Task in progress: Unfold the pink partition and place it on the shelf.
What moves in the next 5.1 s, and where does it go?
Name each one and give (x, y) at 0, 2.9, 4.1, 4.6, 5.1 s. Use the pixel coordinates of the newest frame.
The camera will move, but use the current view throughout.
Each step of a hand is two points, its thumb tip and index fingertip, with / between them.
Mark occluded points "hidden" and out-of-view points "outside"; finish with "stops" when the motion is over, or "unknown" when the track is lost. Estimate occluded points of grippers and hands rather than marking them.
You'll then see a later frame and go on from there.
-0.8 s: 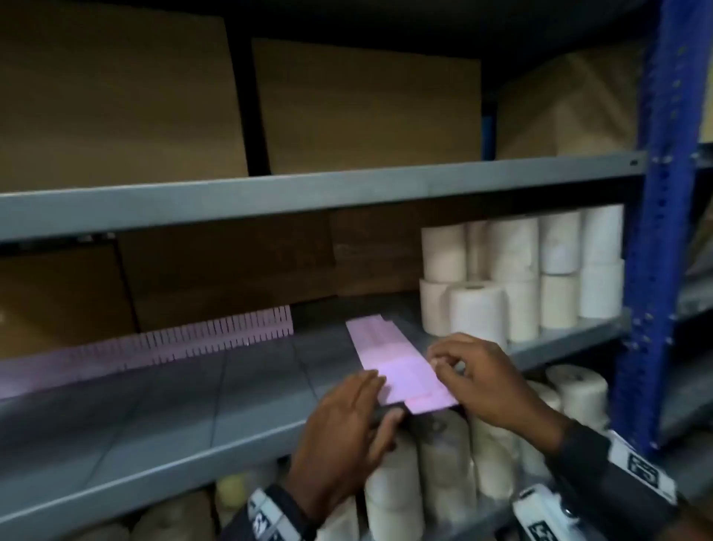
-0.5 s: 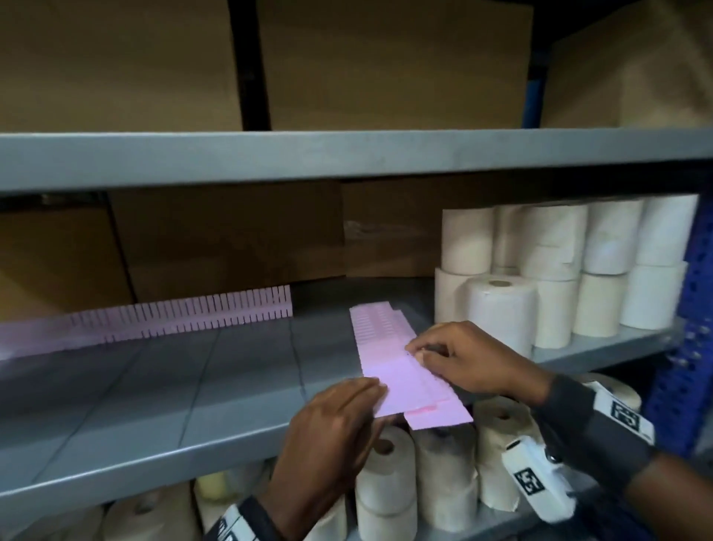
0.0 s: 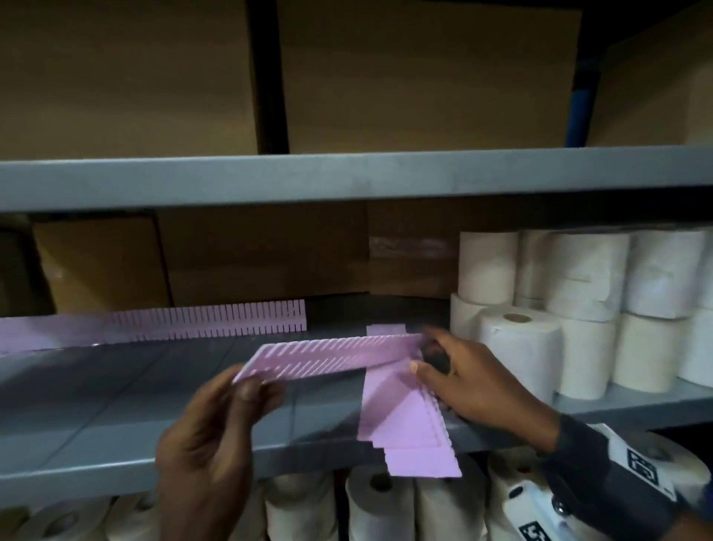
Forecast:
pink slotted divider strip: (332, 356) outside outside outside outside
right hand: (407, 363)/(406, 331) outside outside outside outside

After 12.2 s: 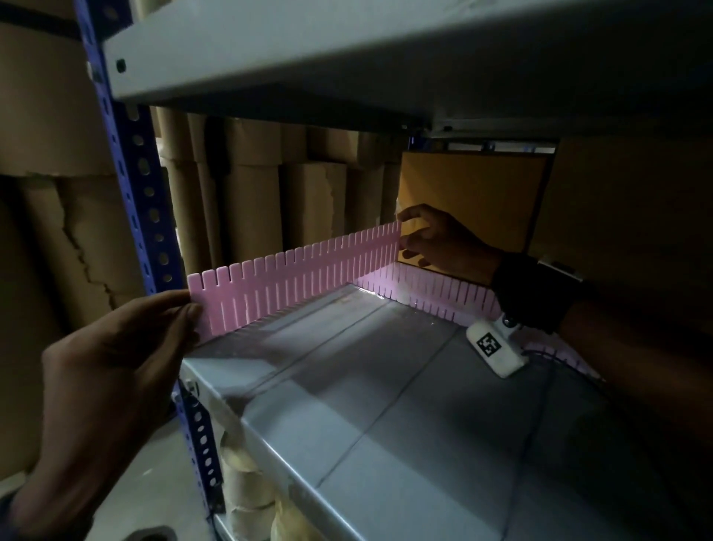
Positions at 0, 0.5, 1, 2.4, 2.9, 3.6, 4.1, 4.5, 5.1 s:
pink slotted divider strip: (299, 278) (310, 305) (316, 328) (315, 324) (313, 325) (416, 411) stops
right hand: (393, 238)/(395, 219) (409, 258)/(398, 251) (398, 261)/(392, 259) (399, 268)/(392, 259) (402, 267)/(394, 260) unknown

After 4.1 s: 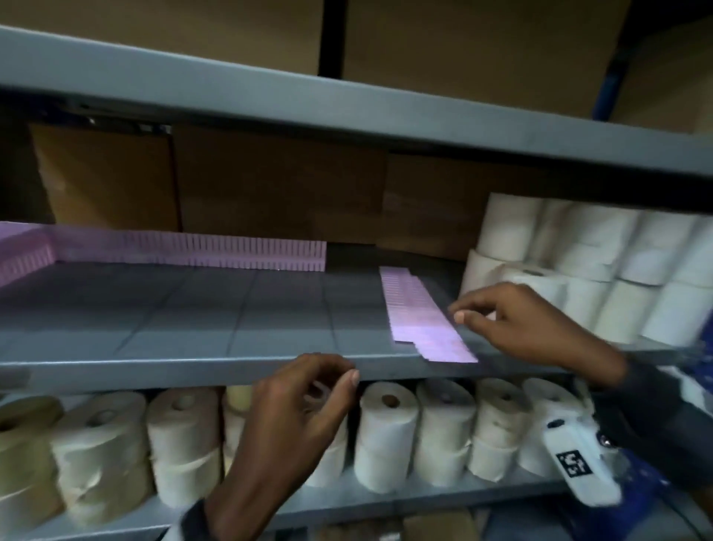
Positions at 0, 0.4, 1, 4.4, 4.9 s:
pink slotted divider strip: (403, 303) (425, 304) (396, 305) (29, 279) (57, 287)
left hand: (356, 375)/(356, 380) (418, 348)/(413, 314) (353, 332)/(356, 322) unknown
right hand: (458, 315)/(447, 313) (448, 331)/(434, 325) (445, 319)/(442, 301) (131, 230)/(125, 214) (147, 236)/(129, 233)

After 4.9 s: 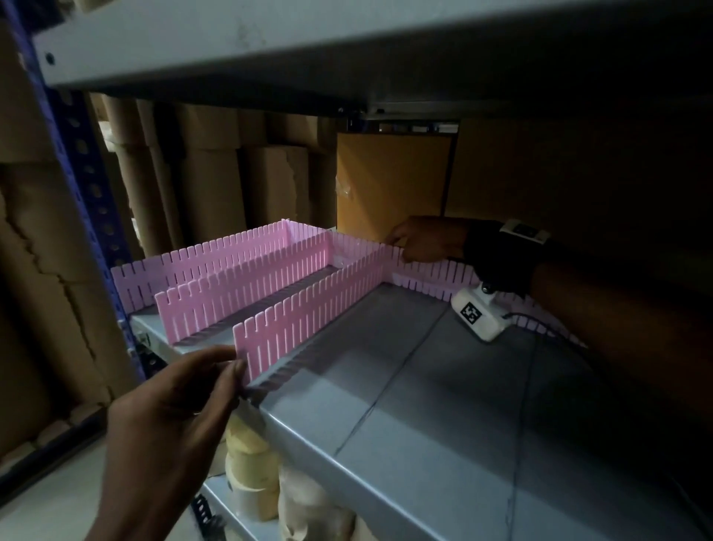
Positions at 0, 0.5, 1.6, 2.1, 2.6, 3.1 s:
left hand: (242, 383)/(246, 357) (239, 402)/(243, 379) (226, 415)/(229, 407) outside unknown
right hand: (405, 256)/(389, 248) (401, 255)/(387, 243) (418, 253)/(423, 270) outside unknown

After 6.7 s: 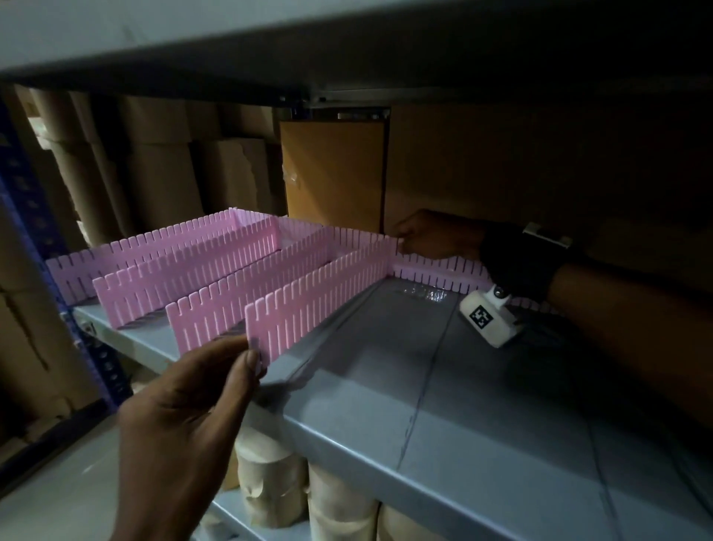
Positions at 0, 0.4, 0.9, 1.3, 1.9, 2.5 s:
pink slotted divider strip: (325, 294) (338, 308) (329, 308) (334, 306) (328, 323) (328, 323)
left hand: (243, 356)/(243, 333) (285, 393)/(278, 377) (267, 396)/(271, 393) (273, 408)/(274, 404) (254, 458)/(255, 420) outside
right hand: (399, 246)/(388, 248) (398, 237)/(388, 236) (399, 241)/(390, 236) (399, 244)/(394, 249) (408, 233)/(417, 256) outside

